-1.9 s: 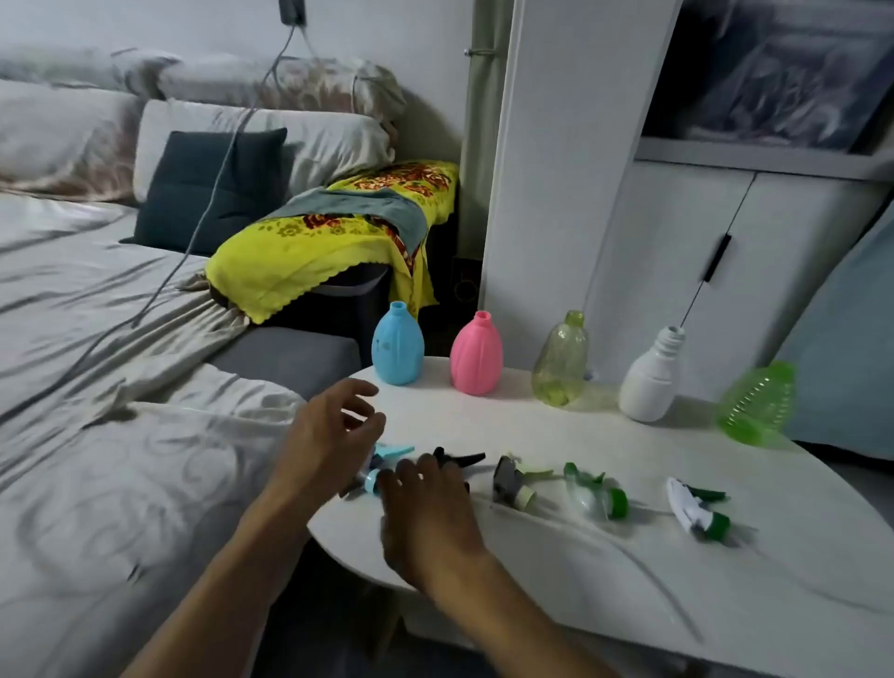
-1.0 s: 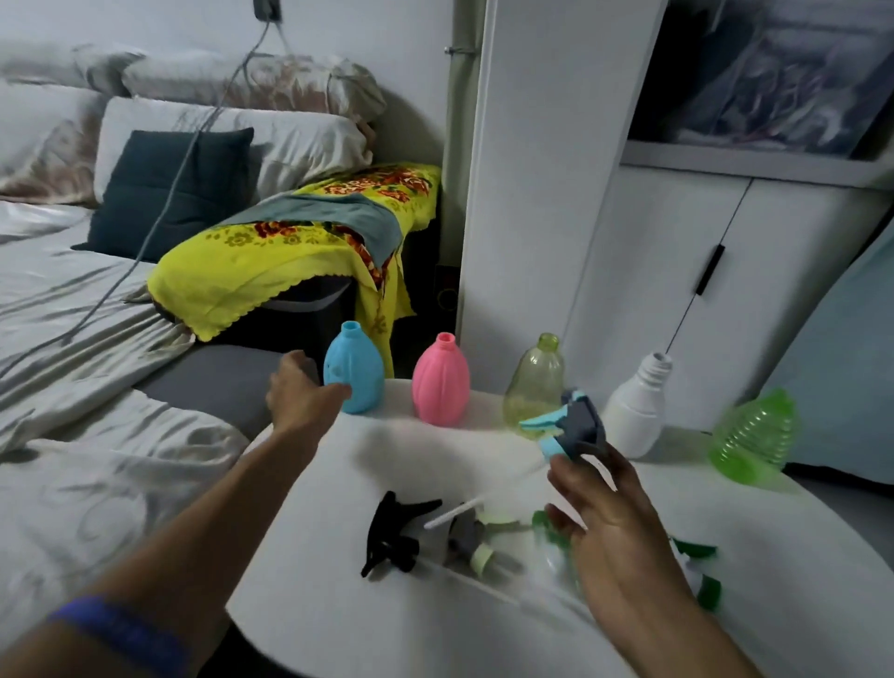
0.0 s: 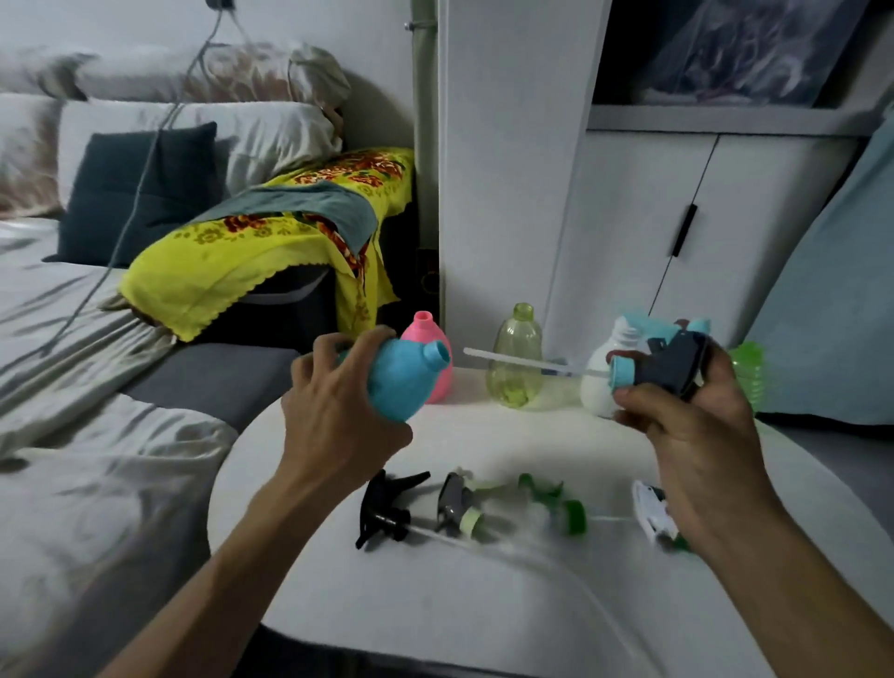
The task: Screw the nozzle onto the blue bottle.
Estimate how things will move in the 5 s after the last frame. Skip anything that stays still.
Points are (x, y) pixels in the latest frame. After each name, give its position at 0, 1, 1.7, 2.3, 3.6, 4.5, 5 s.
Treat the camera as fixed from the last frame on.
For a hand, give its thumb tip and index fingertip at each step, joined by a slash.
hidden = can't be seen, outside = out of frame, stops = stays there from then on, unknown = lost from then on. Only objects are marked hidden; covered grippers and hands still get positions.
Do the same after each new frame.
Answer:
blue plastic bottle: (397, 380) (443, 446) (454, 464) (448, 457) (453, 459) (471, 446) (496, 460)
gray and blue spray nozzle: (666, 361) (544, 420) (551, 467) (564, 467) (577, 477) (588, 407) (604, 429)
left hand: (401, 439)/(389, 343) (444, 517)/(447, 406) (454, 530)/(467, 417) (448, 524)/(462, 416) (456, 523)/(466, 415) (474, 504)/(474, 398) (529, 513)/(513, 412)
right hand: (613, 398)/(648, 336) (502, 469)/(544, 362) (522, 488)/(520, 449) (522, 472)/(528, 437) (551, 439)/(526, 452) (553, 418)/(532, 424) (569, 416)/(553, 421)

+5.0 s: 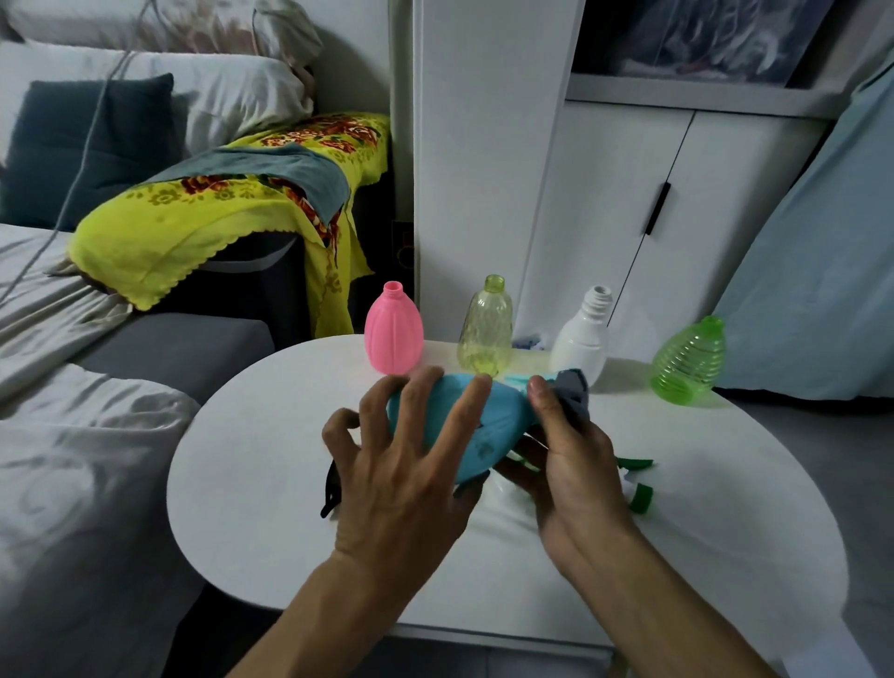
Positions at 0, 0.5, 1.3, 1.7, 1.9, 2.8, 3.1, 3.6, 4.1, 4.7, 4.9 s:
blue plastic bottle: (458, 425) (485, 397) (478, 404) (486, 417) (484, 411) (495, 426) (506, 418) (453, 417) (302, 328) stops
gray and blue spray nozzle: (566, 396) (598, 351) (600, 330) (603, 322) (603, 311) (592, 323) (603, 329) (468, 327) (295, 256) stops
left hand: (491, 477)/(476, 377) (497, 448)/(446, 351) (493, 451)/(445, 354) (455, 381)/(487, 403) (465, 399)/(476, 386) (478, 417)/(487, 408) (466, 395)/(462, 395) (494, 451)/(437, 363) (329, 347)/(288, 296) (326, 346)/(295, 299) (325, 347)/(270, 304)
right hand: (532, 383)/(517, 388) (570, 364)/(552, 355) (571, 359)/(551, 347) (572, 349)/(545, 330) (573, 346)/(552, 332) (569, 351)/(549, 344) (566, 354)/(549, 350) (437, 389)/(454, 345) (417, 468)/(417, 435) (406, 482)/(399, 448) (398, 484)/(396, 447)

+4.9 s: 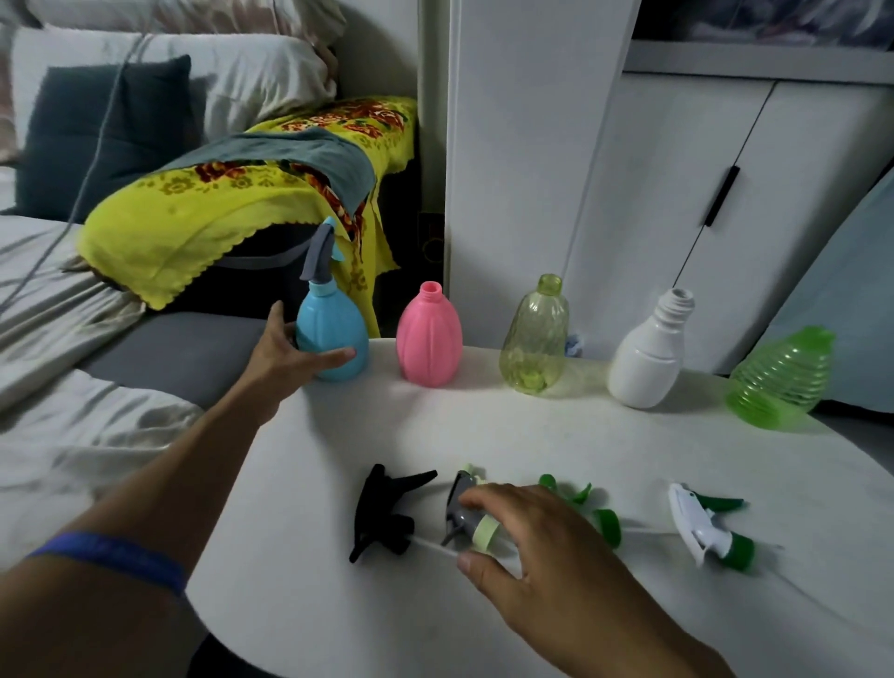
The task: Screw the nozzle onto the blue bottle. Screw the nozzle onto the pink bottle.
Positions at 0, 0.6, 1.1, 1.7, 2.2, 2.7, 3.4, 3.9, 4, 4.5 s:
pink plastic bottle: (429, 337) (429, 337) (429, 337) (436, 331) (421, 400) (471, 415) (507, 445) (511, 458) (511, 457) (519, 454)
black spray nozzle: (383, 512) (378, 529) (630, 352) (740, 343) (828, 344) (704, 376) (638, 474) (651, 477) stops
left hand: (352, 356)/(291, 305) (289, 446)/(272, 392) (405, 401)/(385, 353) (470, 353)/(415, 308) (440, 461)/(409, 346) (478, 485)/(461, 362) (504, 518)/(501, 384) (507, 539)/(503, 391) (507, 537)/(502, 390) (501, 533)/(505, 389)
right hand: (448, 543)/(443, 492) (400, 561)/(397, 524) (608, 392)/(624, 379) (714, 396)/(741, 311) (756, 385)/(860, 283) (636, 426)/(716, 338) (593, 490)/(590, 445) (593, 499)/(598, 454) (595, 499)/(606, 456) (601, 498)/(609, 463)

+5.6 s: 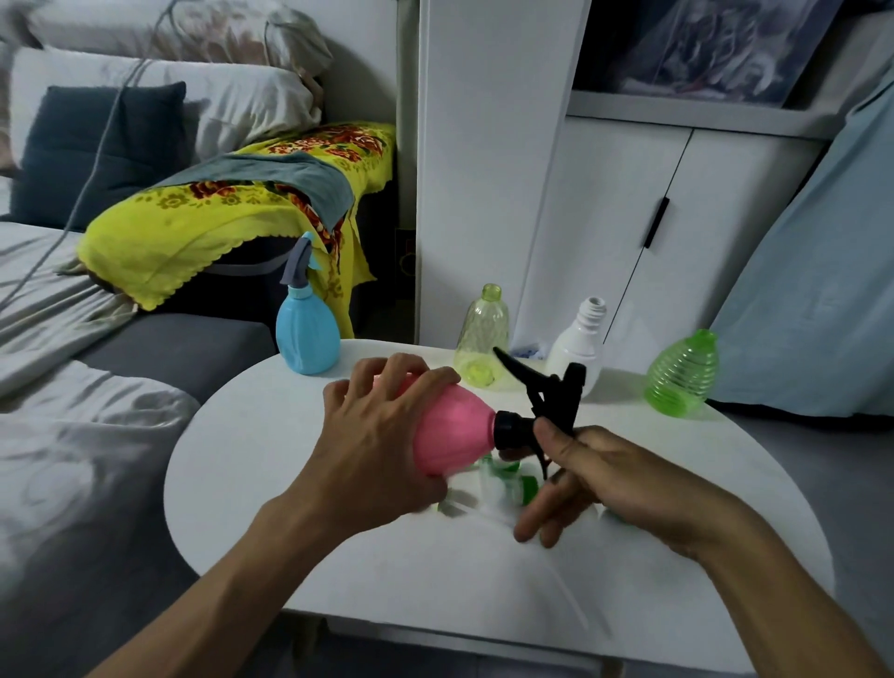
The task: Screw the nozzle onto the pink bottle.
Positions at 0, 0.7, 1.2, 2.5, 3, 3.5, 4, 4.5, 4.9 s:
pink plastic bottle: (441, 426) (438, 414) (454, 420) (489, 465) (489, 487) (517, 515) (518, 499) (525, 497) (495, 456)
black spray nozzle: (546, 404) (527, 401) (550, 426) (544, 332) (555, 338) (602, 373) (600, 368) (607, 373) (547, 361)
left hand: (451, 489)/(454, 379) (457, 473)/(441, 368) (464, 483)/(460, 370) (528, 484)/(504, 394) (498, 481)/(523, 429) (535, 535)/(550, 456) (549, 539)/(533, 435) (554, 534)/(531, 423) (537, 511)/(474, 405)
right hand: (532, 418)/(500, 456) (565, 373)/(564, 412) (569, 386)/(553, 412) (549, 385)/(524, 374) (562, 373)/(524, 356) (562, 388)/(536, 408) (544, 377)/(570, 424) (545, 374)/(569, 417) (464, 385)/(476, 387)

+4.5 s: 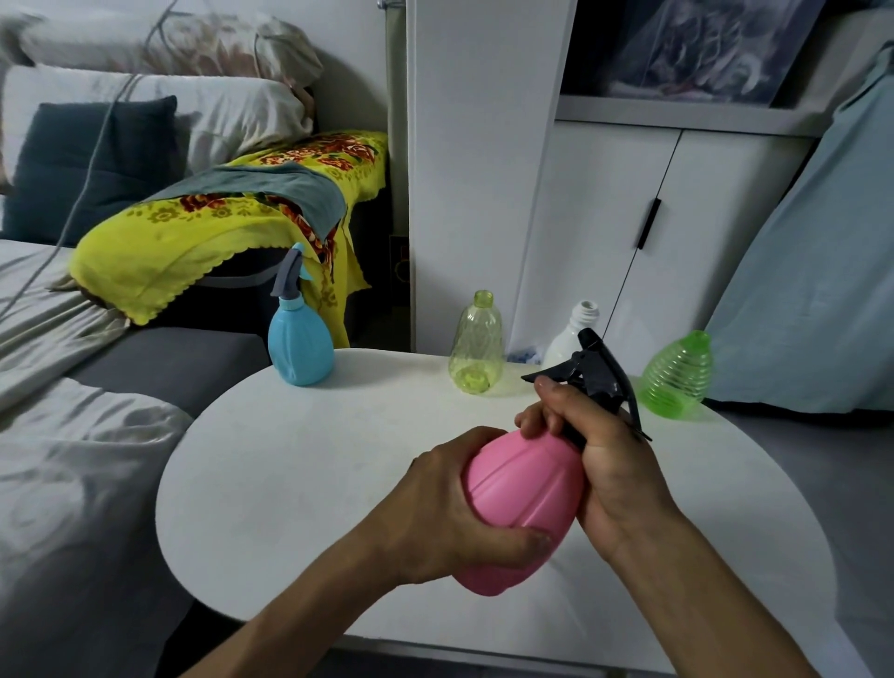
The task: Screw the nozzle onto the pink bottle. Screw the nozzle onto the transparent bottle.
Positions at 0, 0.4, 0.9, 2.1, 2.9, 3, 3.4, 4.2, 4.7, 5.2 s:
pink plastic bottle: (517, 507) (487, 465) (391, 344) stops
black spray nozzle: (595, 380) (535, 371) (391, 280) stops
transparent yellowish bottle: (476, 345) (476, 345) (476, 345) (476, 345) (491, 346) (498, 355) (411, 373) (403, 423) (386, 435) (381, 453)
gray and pale green spray nozzle: (430, 500) (430, 500) (430, 500) (418, 482) (710, 316) (716, 313) (737, 306) (568, 341) (517, 413) (505, 449)
left hand: (546, 545)/(523, 432) (531, 521)/(466, 414) (416, 366)/(372, 320) (377, 453)/(366, 419) (517, 343)/(472, 309) (520, 357)/(483, 317) (441, 419)/(411, 349) (435, 453)/(420, 380) (434, 474)/(430, 395) (431, 495)/(440, 415)
right hand: (534, 383)/(559, 426) (452, 396)/(466, 397) (445, 499)/(433, 456) (434, 491)/(436, 475) (681, 331)/(686, 324) (688, 330)/(695, 322) (713, 338)/(721, 323) (547, 383)/(581, 328) (507, 442)/(501, 390) (472, 468)/(468, 426)

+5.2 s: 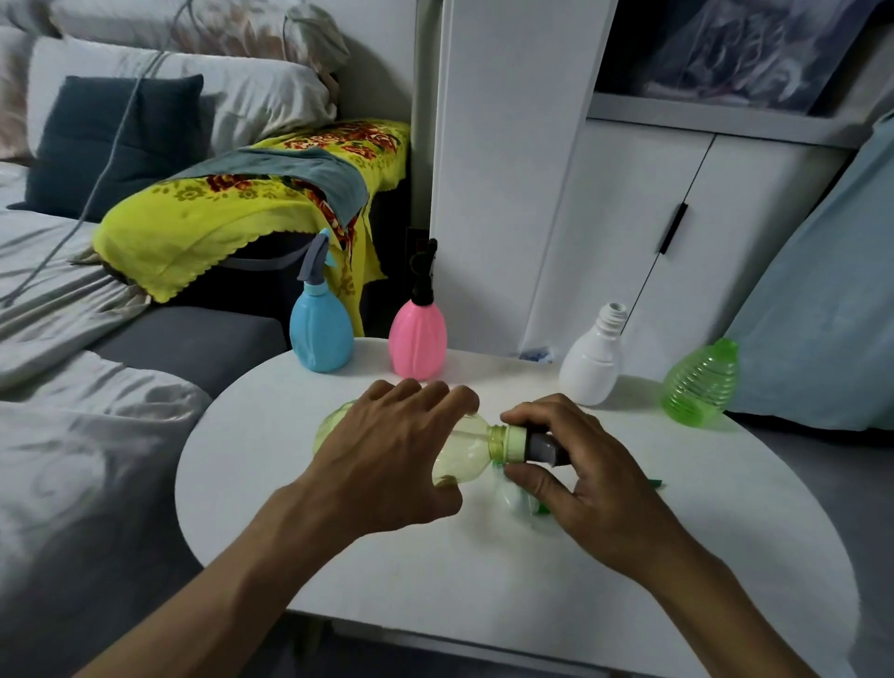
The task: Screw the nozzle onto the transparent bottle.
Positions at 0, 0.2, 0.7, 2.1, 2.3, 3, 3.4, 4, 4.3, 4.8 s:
transparent yellowish bottle: (412, 443) (410, 452) (408, 442) (423, 432) (421, 432) (488, 557) (511, 496) (541, 524) (547, 521) (562, 500)
gray and pale green spray nozzle: (539, 447) (542, 453) (554, 441) (564, 445) (561, 448) (581, 374) (573, 347) (629, 380) (660, 381) (654, 383)
left hand: (460, 489)/(471, 408) (458, 505)/(475, 419) (457, 486)/(467, 405) (457, 475)/(471, 400) (461, 472)/(473, 399) (542, 516)/(579, 502) (574, 509)/(549, 444) (600, 540)/(568, 463) (591, 550)/(575, 470) (599, 538)/(566, 455)
right hand: (505, 464)/(502, 422) (507, 478)/(507, 437) (514, 467)/(519, 417) (523, 435)/(533, 403) (520, 449)/(530, 406) (584, 408)/(514, 390) (564, 392)/(540, 383) (567, 381)/(601, 433) (596, 387)/(599, 430) (576, 385)/(603, 434)

